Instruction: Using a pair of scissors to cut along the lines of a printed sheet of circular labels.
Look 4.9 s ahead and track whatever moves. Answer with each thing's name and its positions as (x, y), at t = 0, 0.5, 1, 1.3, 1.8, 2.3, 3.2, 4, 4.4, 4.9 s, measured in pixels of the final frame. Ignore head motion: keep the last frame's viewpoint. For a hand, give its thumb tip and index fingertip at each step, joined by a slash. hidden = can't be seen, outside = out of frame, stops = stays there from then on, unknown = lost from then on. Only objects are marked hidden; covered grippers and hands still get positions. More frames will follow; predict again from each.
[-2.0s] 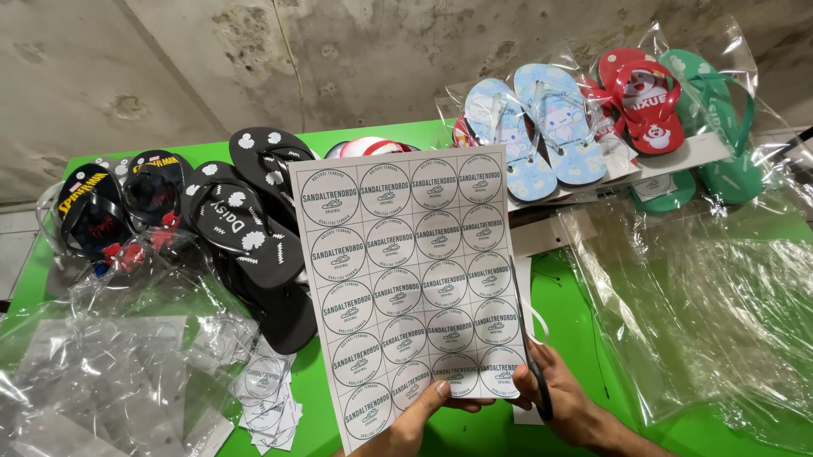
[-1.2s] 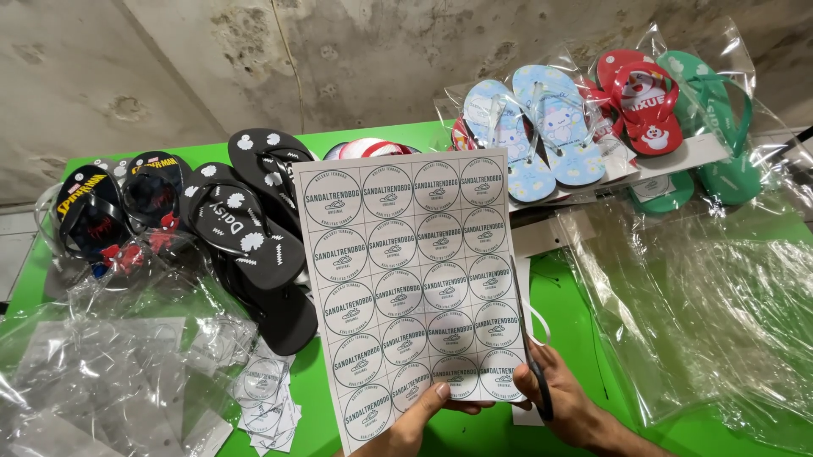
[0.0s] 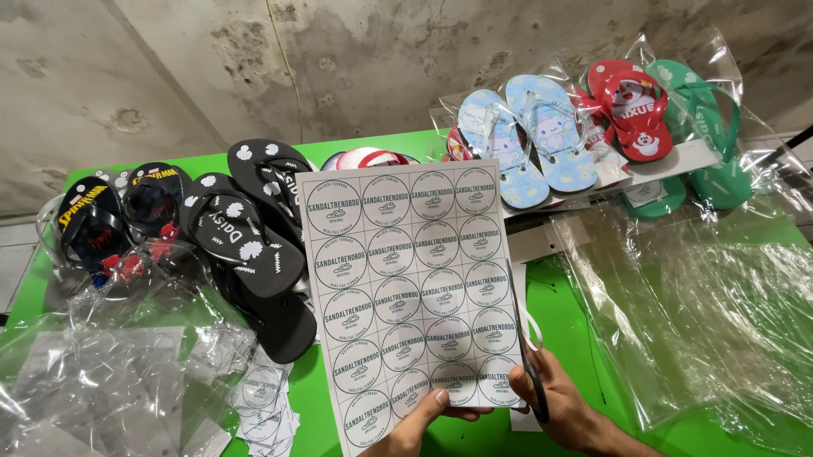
right hand: (512, 375)/(498, 361) (512, 369)/(503, 360) (514, 375)/(511, 375) (512, 372)/(507, 379) (516, 373)/(523, 391) (519, 371)/(527, 388) (517, 367)/(526, 386) (516, 366)/(524, 381) (516, 366)/(523, 383) (518, 364)/(533, 389)

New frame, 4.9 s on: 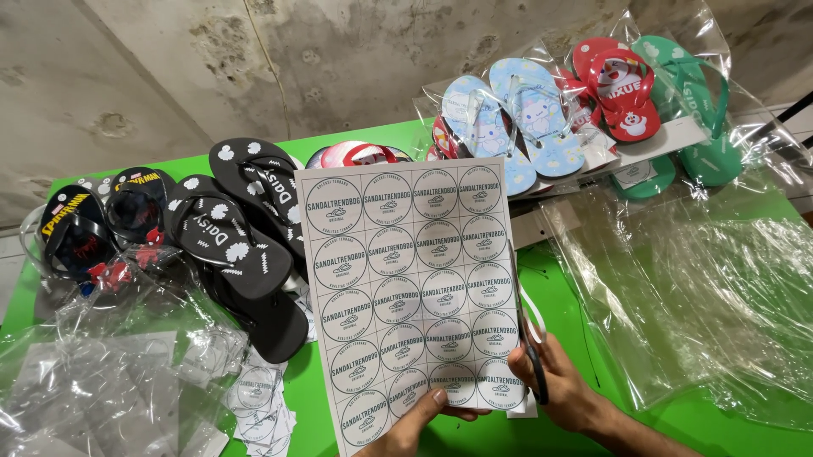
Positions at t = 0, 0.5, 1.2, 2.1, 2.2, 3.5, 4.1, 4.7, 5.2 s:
printed sheet of circular labels: (413, 294) (415, 296) (418, 297) (420, 302) (420, 302) (427, 302) (430, 302) stops
right hand: (509, 353)/(526, 377) (507, 353)/(492, 352) (509, 354)/(516, 368) (509, 350)/(484, 351) (510, 350)/(478, 346) (511, 343)/(483, 330) (514, 343)/(516, 363) (517, 342)/(522, 360) (522, 345)/(530, 371)

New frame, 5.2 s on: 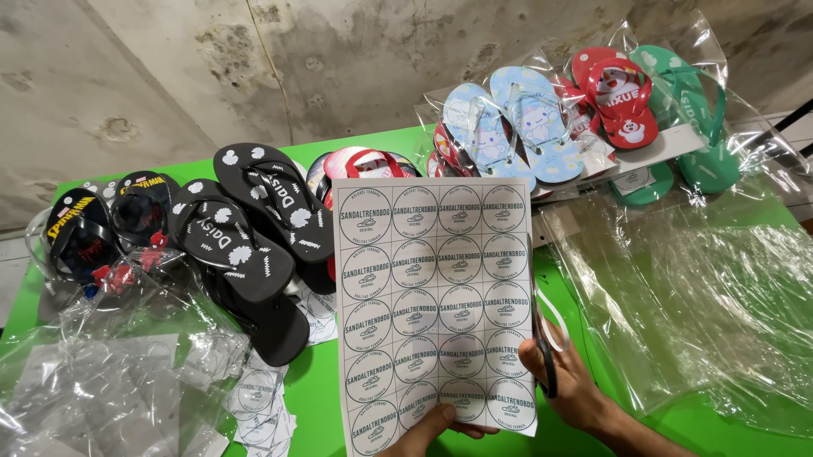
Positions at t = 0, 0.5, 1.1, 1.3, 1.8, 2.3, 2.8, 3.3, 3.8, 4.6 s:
left hand: (448, 403)/(474, 420) (453, 406)/(473, 415) (450, 402)/(478, 428) (450, 403)/(484, 429) (450, 406)/(471, 420) (450, 408)/(475, 423) (459, 405)/(469, 391) (460, 409)/(468, 390) stops
right hand: (523, 349)/(531, 375) (522, 349)/(534, 375) (526, 344)/(534, 377) (526, 344)/(537, 374) (525, 344)/(538, 377) (524, 345)/(541, 372) (521, 342)/(534, 367) (524, 341)/(508, 340) (528, 338)/(501, 309) (530, 334)/(503, 305)

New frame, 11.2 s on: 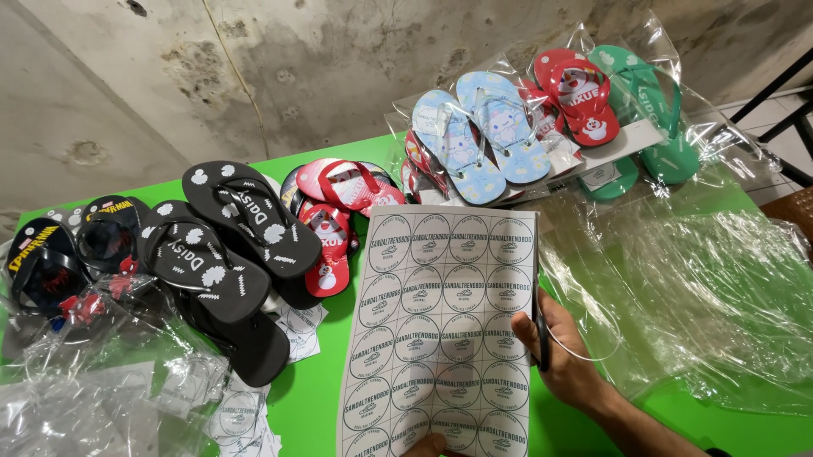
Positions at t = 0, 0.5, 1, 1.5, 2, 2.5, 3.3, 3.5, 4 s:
printed sheet of circular labels: hidden (431, 316) (420, 299) (427, 298) (420, 279) (468, 273) (451, 270) (435, 261) (407, 281)
black-handled scissors: (539, 311) (532, 317) (530, 311) (539, 301) (559, 284) (606, 276) (598, 286) (563, 287) (515, 312)
right hand: (515, 320)/(497, 303) (506, 325)/(490, 301) (498, 323)/(504, 323) (506, 319)/(512, 326) (529, 307)/(540, 307) (557, 293)/(568, 293) (556, 307)/(563, 308) (528, 311)/(525, 286) (486, 330)/(488, 337)

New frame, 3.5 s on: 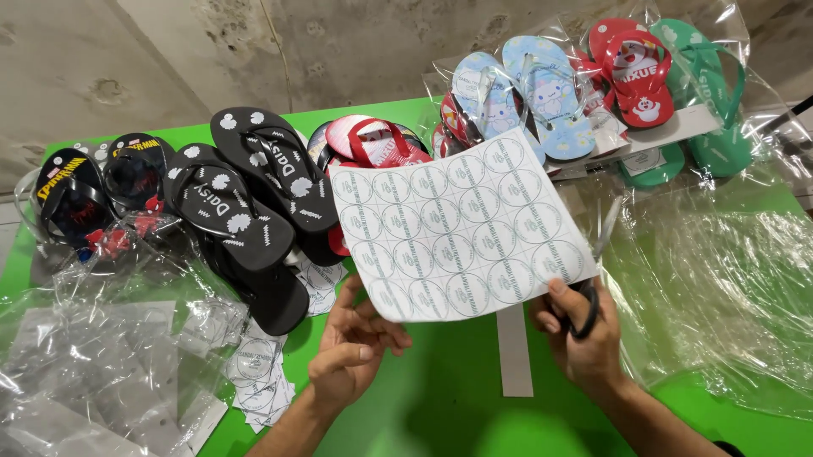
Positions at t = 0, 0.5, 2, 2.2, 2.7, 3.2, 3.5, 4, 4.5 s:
printed sheet of circular labels: (462, 231) (431, 248) (365, 296) (363, 291) (308, 283) (294, 284) (289, 286) (299, 289) (299, 289)
black-handled scissors: (594, 269) (540, 290) (509, 304) (504, 308) (500, 318) (481, 351) (481, 351) stops
left hand: (367, 357)/(370, 280) (459, 370)/(452, 317) (443, 344)/(462, 327) (436, 338)/(462, 337) (394, 321)/(423, 328) (386, 313)/(419, 314) (385, 311)/(408, 302) (390, 318)/(425, 321) (392, 318)/(425, 321)
right hand: (555, 290)/(553, 265) (508, 305)/(508, 312) (481, 328)/(491, 329) (479, 334)/(484, 336) (483, 349)/(495, 353) (473, 384)/(490, 381) (475, 387)/(488, 383) (469, 385)/(482, 383) (468, 384)/(481, 385)

